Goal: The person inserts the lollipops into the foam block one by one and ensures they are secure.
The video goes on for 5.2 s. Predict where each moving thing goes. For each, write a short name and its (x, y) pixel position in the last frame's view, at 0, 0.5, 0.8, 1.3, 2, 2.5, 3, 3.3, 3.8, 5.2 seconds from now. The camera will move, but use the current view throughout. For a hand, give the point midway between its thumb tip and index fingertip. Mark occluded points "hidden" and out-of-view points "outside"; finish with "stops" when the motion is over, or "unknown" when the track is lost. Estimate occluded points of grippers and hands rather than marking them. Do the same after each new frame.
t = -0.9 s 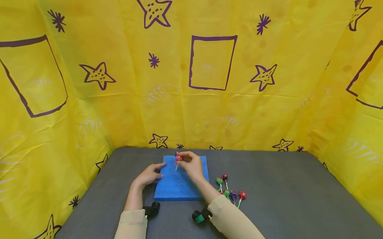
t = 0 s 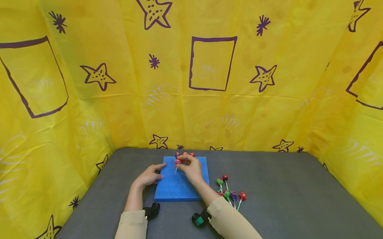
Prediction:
right hand: (173, 162) (172, 161) (173, 161) (174, 161) (181, 159) (188, 157) (200, 155) (210, 157) (219, 167) (222, 181)

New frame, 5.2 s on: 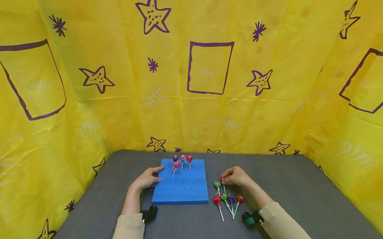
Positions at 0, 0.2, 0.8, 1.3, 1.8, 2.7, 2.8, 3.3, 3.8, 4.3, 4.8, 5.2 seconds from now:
dark red lollipop with yellow stick: (223, 181) (223, 181) (223, 179) (224, 170) (222, 164) (213, 160) (211, 160) (204, 159) (196, 160) (187, 161) (185, 162) (184, 163)
right hand: (220, 183) (220, 183) (220, 180) (222, 171) (221, 164) (210, 160) (208, 160) (201, 159) (193, 160) (184, 161) (182, 162) (181, 163)

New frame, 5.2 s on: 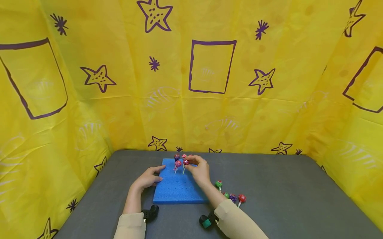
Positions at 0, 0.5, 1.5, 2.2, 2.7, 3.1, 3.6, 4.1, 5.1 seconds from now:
right hand: (182, 163) (181, 164) (182, 163) (194, 162) (205, 164) (211, 168) (215, 177) (216, 183) (216, 186)

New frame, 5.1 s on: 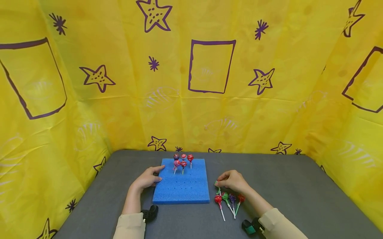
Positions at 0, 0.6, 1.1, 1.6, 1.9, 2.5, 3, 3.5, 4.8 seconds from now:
green lollipop: (217, 185) (217, 184) (217, 183) (217, 179) (217, 175) (214, 169) (209, 166) (204, 163) (194, 163)
right hand: (215, 186) (215, 186) (215, 184) (215, 180) (215, 176) (213, 169) (207, 165) (201, 163) (191, 162)

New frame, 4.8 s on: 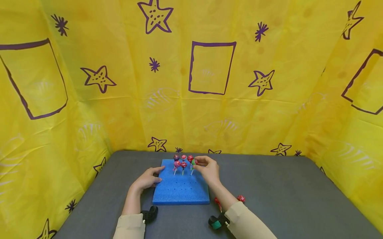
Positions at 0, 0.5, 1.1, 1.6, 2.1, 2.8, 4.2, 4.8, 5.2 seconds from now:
right hand: (192, 163) (191, 164) (189, 165) (188, 166) (187, 166) (190, 165) (211, 168) (228, 176) (235, 182)

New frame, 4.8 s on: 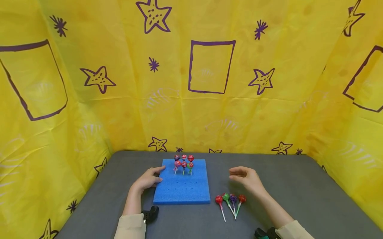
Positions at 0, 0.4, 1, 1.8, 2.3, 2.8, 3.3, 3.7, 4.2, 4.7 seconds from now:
red lollipop with green stick: (242, 200) (242, 200) (242, 200) (242, 199) (241, 199) (243, 198) (244, 195) (238, 191) (227, 180) (214, 174)
right hand: (229, 175) (235, 181) (241, 190) (240, 200) (239, 202) (240, 201) (242, 197) (236, 193) (223, 181) (210, 176)

